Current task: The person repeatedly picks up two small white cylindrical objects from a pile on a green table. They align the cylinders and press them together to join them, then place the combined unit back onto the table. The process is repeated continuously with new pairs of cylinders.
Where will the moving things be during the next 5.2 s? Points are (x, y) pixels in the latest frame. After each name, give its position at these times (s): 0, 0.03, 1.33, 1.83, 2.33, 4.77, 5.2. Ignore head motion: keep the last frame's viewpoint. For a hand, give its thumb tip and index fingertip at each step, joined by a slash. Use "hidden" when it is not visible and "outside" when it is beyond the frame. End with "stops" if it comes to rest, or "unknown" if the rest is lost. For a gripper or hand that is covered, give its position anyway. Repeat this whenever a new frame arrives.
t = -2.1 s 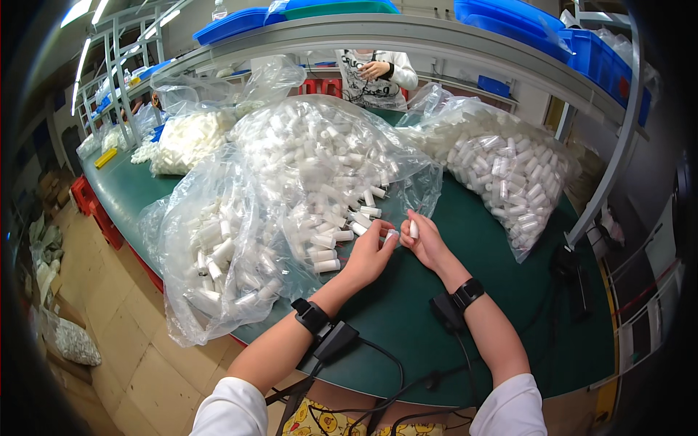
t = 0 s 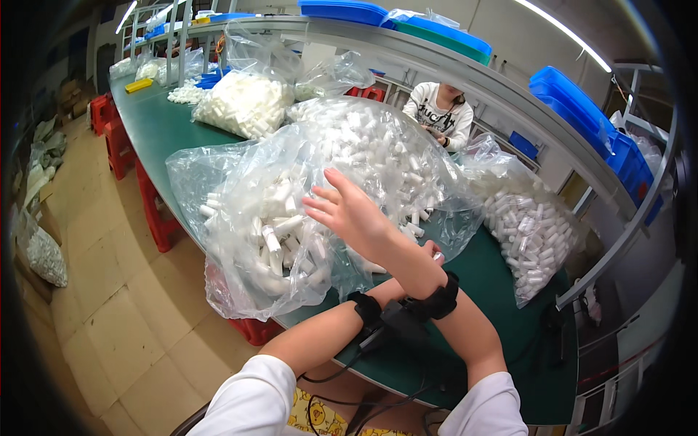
small white cylinder with metal pin: (437, 256) (437, 255) (427, 257) (426, 264) (422, 266) hidden (423, 250)
left hand: (442, 257)/(437, 250) (442, 256)/(436, 250) (426, 240)/(441, 252) (439, 248)/(440, 255) (437, 256)/(436, 262) (431, 256)/(432, 254) (428, 232)/(418, 231)
right hand: (332, 177)/(326, 180) (331, 173)/(329, 172) (462, 247)/(455, 247) (462, 248)/(456, 248) (461, 249)/(455, 247) (460, 249)/(454, 247) (425, 260)/(427, 247)

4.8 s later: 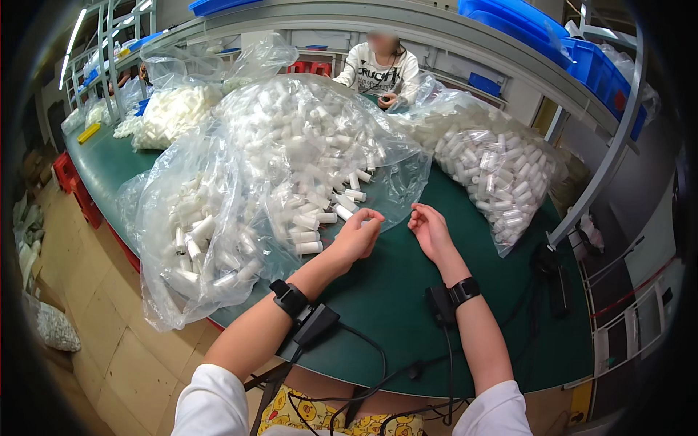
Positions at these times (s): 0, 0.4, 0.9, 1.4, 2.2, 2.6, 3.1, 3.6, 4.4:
small white cylinder with metal pin: hidden (371, 217) (373, 192) hidden hidden hidden hidden hidden hidden
small white cylinder with metal pin: hidden hidden hidden hidden (365, 184) (375, 193) (385, 212) (371, 236) (374, 230)
left hand: (379, 223)/(381, 220) (369, 197)/(363, 198) (364, 183)/(373, 190) (385, 206)/(386, 205) (386, 221)/(386, 227) (385, 221)/(385, 226) (377, 221)/(380, 227) (363, 224)/(368, 234) (369, 228)/(370, 229)
right hand: (419, 207)/(412, 206) (374, 229)/(376, 213) (379, 202)/(383, 188) (218, 202)/(227, 197) (363, 200)/(367, 184) (368, 200)/(376, 193) (389, 205)/(383, 209) (381, 225)/(371, 226) (386, 219)/(378, 217)

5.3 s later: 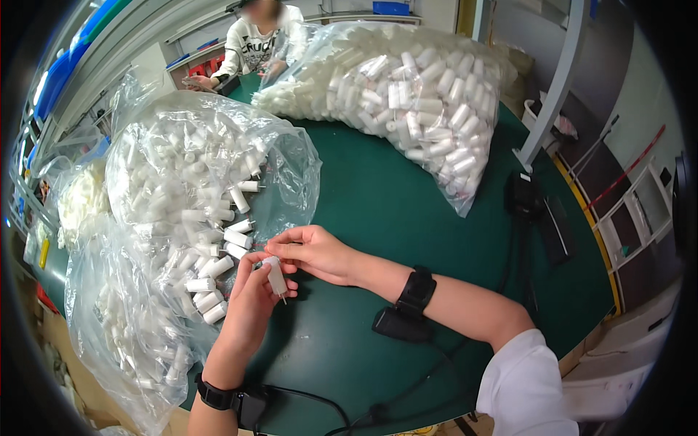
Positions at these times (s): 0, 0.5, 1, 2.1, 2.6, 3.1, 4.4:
small white cylinder with metal pin: (276, 276) (280, 276) (249, 260) (249, 270) (250, 271) (264, 266) hidden
left hand: (264, 264)/(273, 257) (267, 257)/(288, 264) (235, 240)/(259, 248) (228, 249)/(264, 243) (239, 256)/(268, 245) (245, 251)/(260, 233) (281, 231)/(294, 234)
right hand: (272, 248)/(264, 250) (281, 249)/(272, 249) (291, 207)/(272, 225) (285, 225)/(273, 241) (287, 232)/(277, 246) (287, 245)/(276, 251) (98, 271)/(113, 265)

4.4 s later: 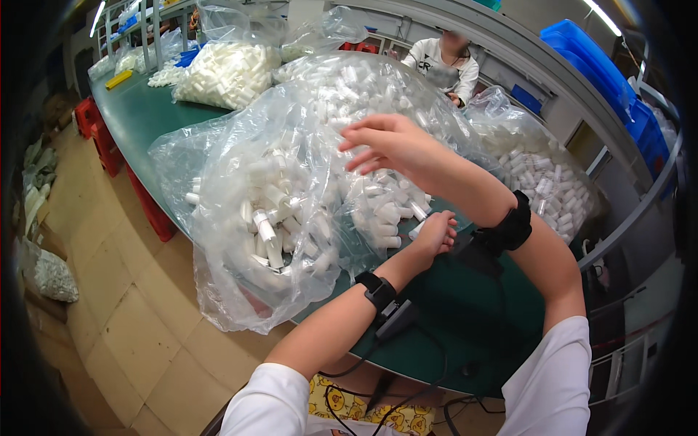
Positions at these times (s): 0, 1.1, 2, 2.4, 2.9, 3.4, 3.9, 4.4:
small white cylinder with metal pin: hidden (453, 221) (458, 231) (462, 232) (464, 238) (466, 245) (466, 237) (468, 236)
small white cylinder with metal pin: hidden hidden (416, 203) (432, 207) (442, 218) (443, 222) (448, 223) (445, 213)
left hand: (450, 216)/(450, 223) (409, 213)/(415, 204) (424, 221)/(421, 211) (429, 213)/(427, 199) (443, 218)/(450, 218) (454, 207)/(444, 225) (458, 211)/(456, 226) (453, 201)/(455, 208)
right hand: (347, 132)/(343, 140) (459, 215)/(446, 211) (466, 227)/(448, 223) (465, 229)/(456, 226) (472, 221)/(462, 236) (467, 224)/(466, 243) (469, 224)/(464, 240) (464, 227)/(458, 230)

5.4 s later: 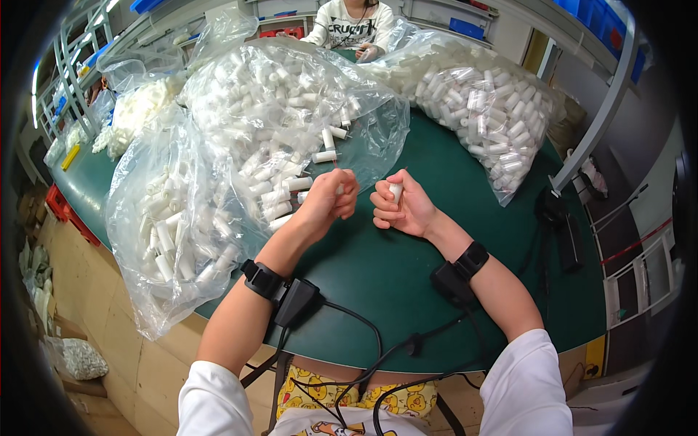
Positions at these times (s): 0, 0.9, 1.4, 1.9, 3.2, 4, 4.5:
small white cylinder with metal pin: (339, 190) (342, 181) (345, 190) (355, 188) (389, 169) hidden hidden
left hand: (350, 172)/(342, 191) (336, 156)/(357, 174) (354, 170)/(352, 190) (340, 158)/(376, 178) (372, 171)/(372, 162) (356, 174)/(356, 165) (369, 222)/(385, 222)
right hand: (389, 176)/(395, 199) (391, 172)/(375, 188) (379, 183)/(383, 201) (398, 157)/(368, 184) (405, 176)/(391, 177) (152, 177)/(164, 162) (329, 179)/(332, 166)

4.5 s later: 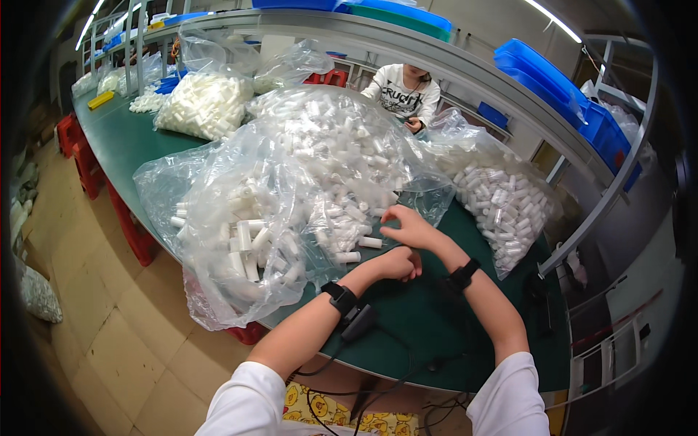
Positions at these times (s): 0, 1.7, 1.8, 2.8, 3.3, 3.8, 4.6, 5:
small white cylinder with metal pin: hidden (413, 229) (414, 229) (400, 239) (399, 238) (403, 237) (408, 237) (399, 236)
left hand: (405, 272)/(416, 274) (416, 238)/(405, 203) (417, 238)/(406, 205) (408, 223)/(412, 227) (404, 218)/(409, 239) (410, 229)/(406, 239) (406, 221)/(420, 230) (409, 227)/(410, 235)
right hand: (382, 231)/(385, 221) (429, 245)/(414, 241) (431, 245)/(415, 242) (429, 241)/(433, 258) (446, 231)/(434, 258) (446, 230)/(435, 259) (423, 252)/(416, 247) (435, 247)/(425, 250)

